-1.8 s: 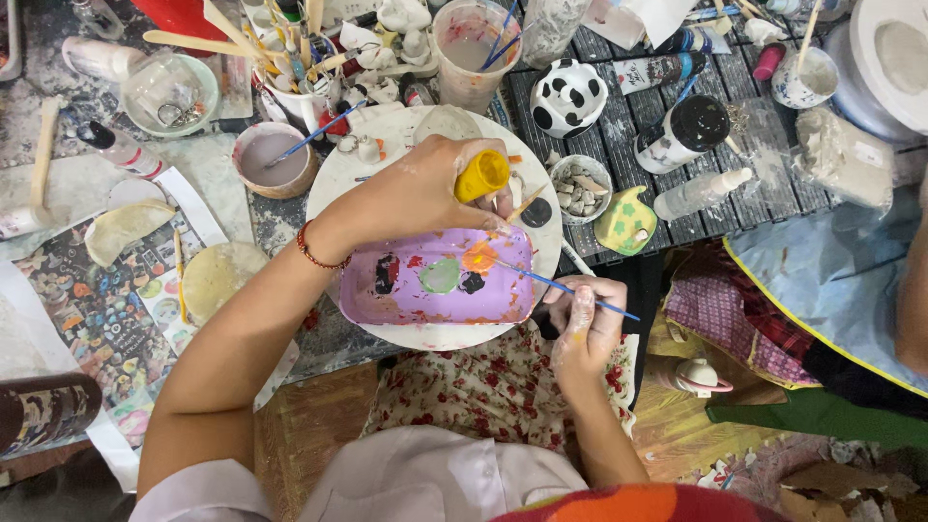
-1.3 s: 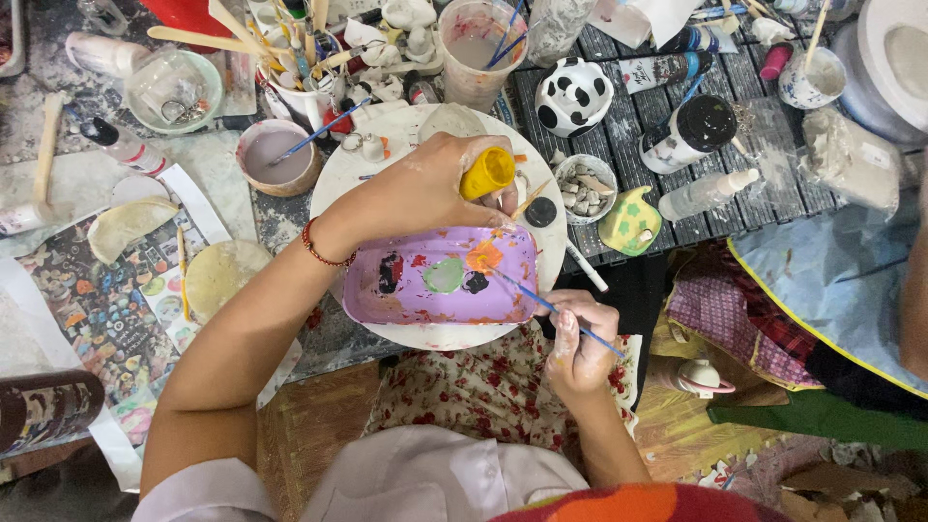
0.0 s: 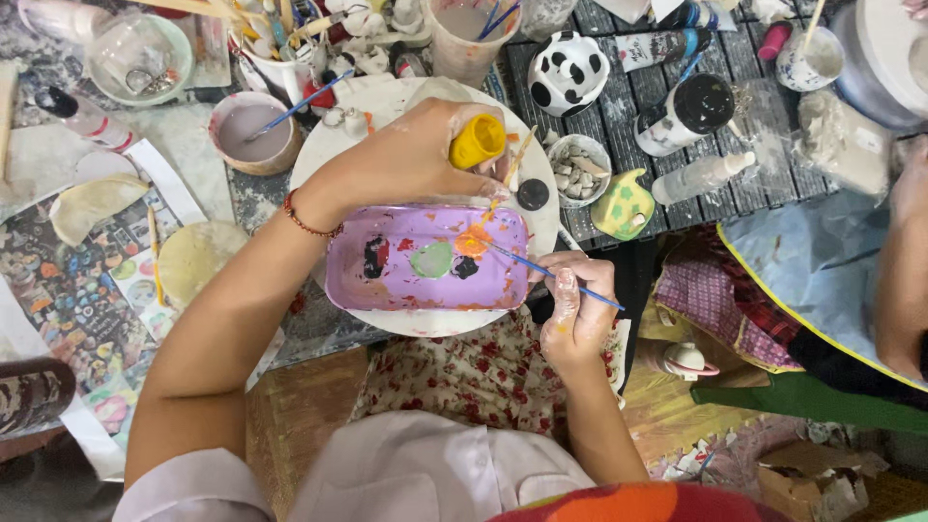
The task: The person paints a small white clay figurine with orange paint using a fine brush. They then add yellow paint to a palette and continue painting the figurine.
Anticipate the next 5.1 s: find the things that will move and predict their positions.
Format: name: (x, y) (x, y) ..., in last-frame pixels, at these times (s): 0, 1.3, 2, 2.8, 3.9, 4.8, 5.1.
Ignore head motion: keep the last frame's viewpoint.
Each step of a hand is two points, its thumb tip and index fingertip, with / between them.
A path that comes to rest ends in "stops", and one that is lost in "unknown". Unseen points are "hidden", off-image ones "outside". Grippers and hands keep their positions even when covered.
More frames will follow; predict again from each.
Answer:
fine blue paintbrush: (552, 274) (551, 300) (542, 300) (542, 301) (543, 298) stops
right hand: (566, 274)/(565, 271) (563, 312)/(561, 298) (551, 309)/(557, 295) (555, 300)/(555, 291) (553, 307)/(559, 295) (555, 301)/(562, 285) (557, 294)/(561, 285)

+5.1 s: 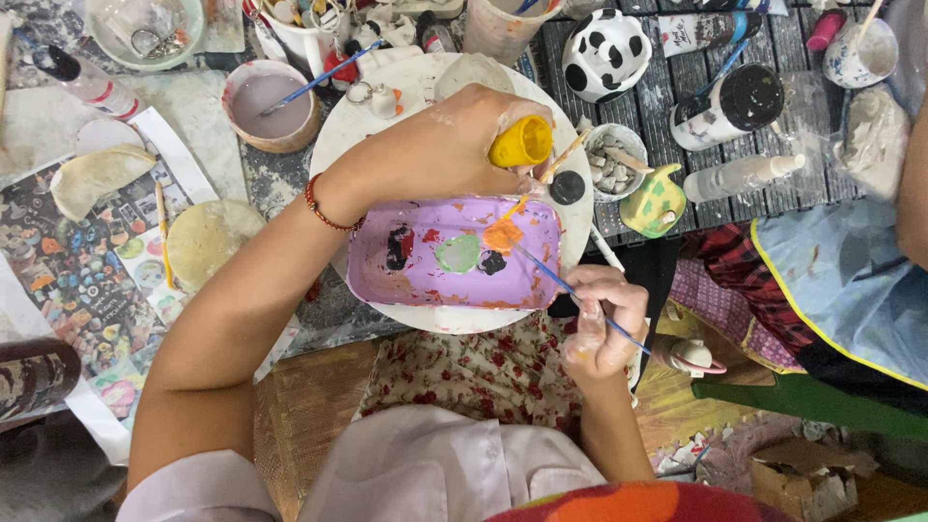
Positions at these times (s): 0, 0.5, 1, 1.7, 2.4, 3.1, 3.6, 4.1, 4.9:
fine blue paintbrush: (579, 297) (571, 310) (573, 300) (589, 279) (581, 302) (570, 300) (572, 300) (574, 300) (587, 304)
right hand: (593, 299)/(596, 288) (580, 313)/(583, 300) (581, 306)/(585, 299) (603, 277)/(598, 271) (585, 298)/(587, 294) (578, 300)/(578, 295) (583, 296)/(584, 290) (580, 298)/(583, 289) (589, 300)/(591, 295)

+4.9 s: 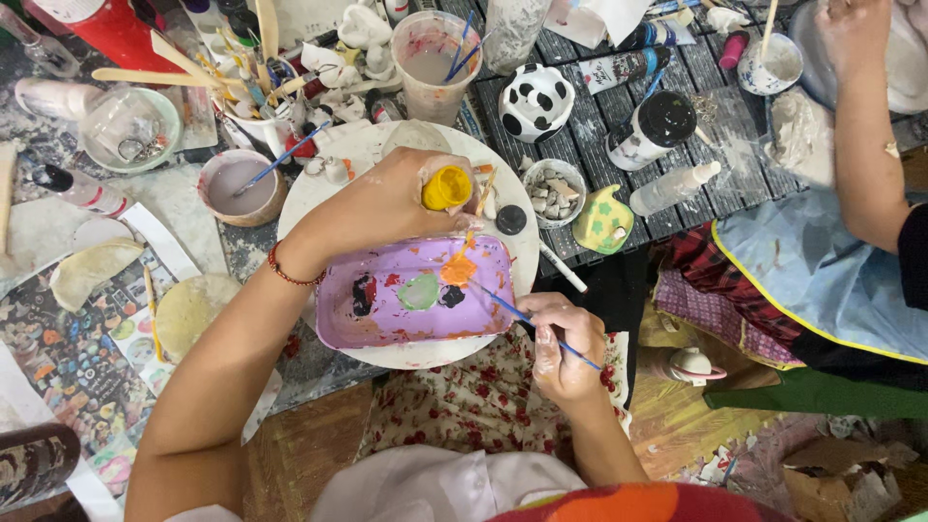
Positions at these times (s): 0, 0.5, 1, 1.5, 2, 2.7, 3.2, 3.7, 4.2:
fine blue paintbrush: (534, 323) (530, 314) (527, 322) (728, 380) hidden hidden (478, 209) hidden hidden
black bottle cap: (510, 219) (510, 219) (510, 219) (510, 219) (510, 225) (469, 201) (466, 204) (449, 198) (440, 183)
wooden brush with yellow tip: (480, 206) (474, 203) (475, 203) (475, 181) (475, 161) (475, 140) (478, 150) (463, 137) hidden
left hand: (473, 228)/(466, 200) (467, 228)/(460, 196) (467, 226)/(462, 197) (478, 204)/(453, 180) (456, 193)/(466, 170) (467, 215)/(470, 177) (464, 228)/(472, 189) (463, 223)/(464, 175) (460, 208)/(462, 164)
right hand: (534, 320)/(536, 315) (535, 316)/(537, 311) (532, 320)/(532, 316) (647, 344)/(668, 315) (511, 246)/(527, 212) (481, 234)/(472, 172) (446, 233)/(488, 182) (446, 237)/(475, 171) (431, 221)/(454, 154)

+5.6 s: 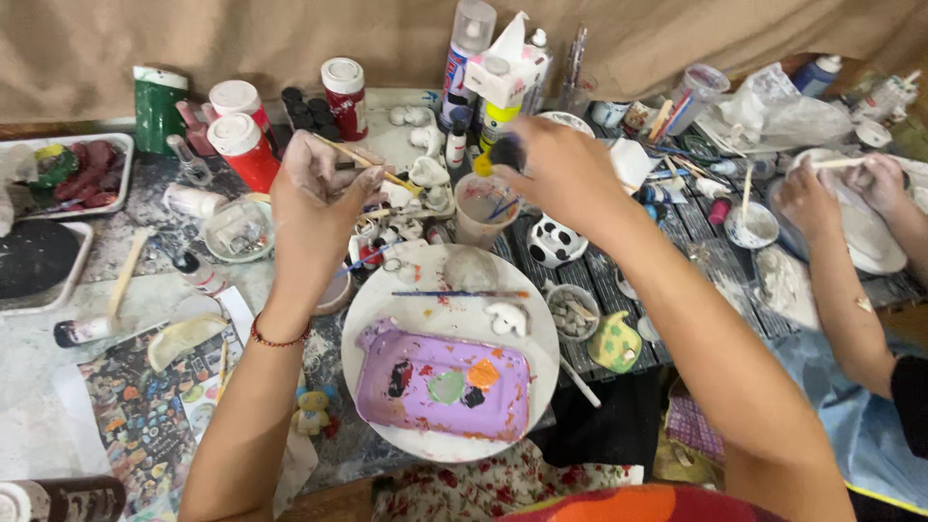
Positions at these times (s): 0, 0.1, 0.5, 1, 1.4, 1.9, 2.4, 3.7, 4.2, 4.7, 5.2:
fine blue paintbrush: hidden hidden hidden hidden (490, 136) (527, 166) (342, 235) (549, 411) stops
small yellow paint bottle: (490, 161) (455, 151) (428, 181) (406, 166) (389, 154) (389, 154) (389, 154) hidden hidden hidden hidden
black bottle cap: (506, 152) (464, 136) (428, 162) (417, 162) (408, 161) (396, 161) (396, 161) hidden hidden hidden hidden
wooden brush with yellow tip: (365, 162) (375, 151) (390, 123) (388, 118) (455, 169) (494, 176) (347, 209) (352, 273) stops
left hand: (377, 171)/(339, 173) (377, 152)/(341, 155) (385, 123)/(355, 125) (381, 122)/(357, 124) (444, 177)/(408, 175) (446, 208)/(406, 201) (275, 236)/(287, 215) (452, 339)/(458, 337) stops
right hand: (496, 174)/(507, 135) (461, 159)/(464, 121) (434, 187)/(423, 154) (406, 128)/(396, 96) (471, 151)/(461, 144) (483, 185)/(488, 173) (338, 256)/(331, 238) (552, 406)/(542, 404) stops

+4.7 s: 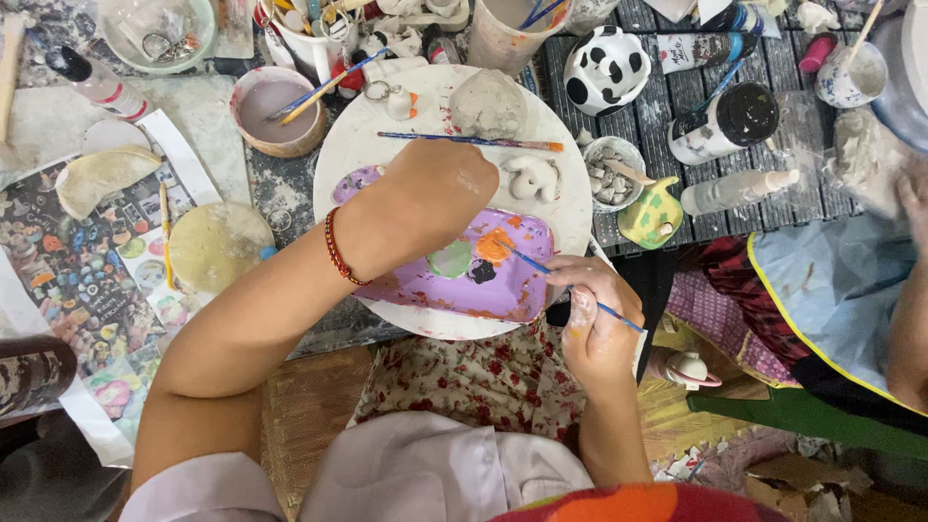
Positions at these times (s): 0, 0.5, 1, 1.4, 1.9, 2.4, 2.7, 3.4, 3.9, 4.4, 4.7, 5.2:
fine blue paintbrush: (574, 289) (577, 291) (572, 306) (577, 303) (723, 137) outside (672, 224) (577, 293) (580, 320) (586, 307) (591, 315) (590, 321)
left hand: (459, 197)/(466, 194) (458, 197)/(464, 195) (458, 197)/(464, 196) (458, 198)/(465, 197) (436, 138)/(456, 109) (449, 93)/(456, 37) (463, 166)/(471, 153) (469, 190)/(468, 192) (475, 198)/(467, 195) (477, 205)/(470, 198) stops
right hand: (583, 284)/(566, 281) (585, 284)/(567, 283) (576, 299)/(563, 296) (577, 296)/(564, 299) (721, 130)/(719, 142) outside (712, 217)/(691, 215) (588, 289)/(586, 285) (592, 334)/(590, 312) (598, 332)/(596, 308) (598, 330)/(601, 312) (604, 332)/(602, 316)

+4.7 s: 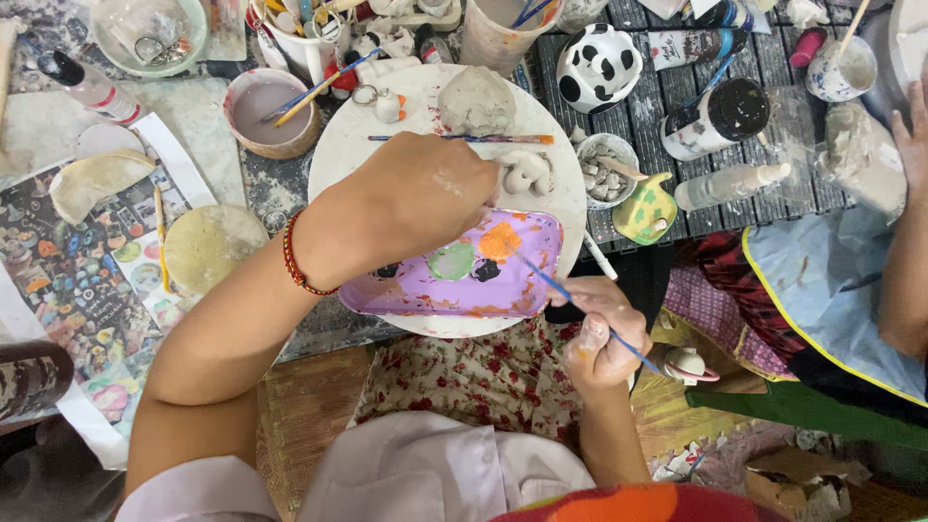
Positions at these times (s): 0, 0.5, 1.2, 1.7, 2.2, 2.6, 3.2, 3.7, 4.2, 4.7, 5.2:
fine blue paintbrush: (586, 310) (585, 316) (581, 310) (567, 322) (566, 325) (564, 325) (568, 321) (565, 320) (569, 309) (578, 305) (564, 316)
left hand: (473, 208)/(468, 197) (471, 204)/(468, 194) (469, 207)/(466, 197) (469, 201)/(466, 194) (468, 198)/(463, 193) (466, 194)/(460, 191) (463, 193)/(459, 190) (465, 192)/(462, 188) (461, 193)/(458, 192) stops
right hand: (593, 324)/(596, 307) (599, 327)/(597, 311) (592, 321)/(589, 307) (583, 328)/(582, 314) (574, 329)/(575, 316) (570, 327)/(570, 316) (579, 323)/(578, 312) (571, 319)/(572, 309) (577, 321)/(583, 309) (590, 318)/(594, 306) (576, 326)/(578, 311)

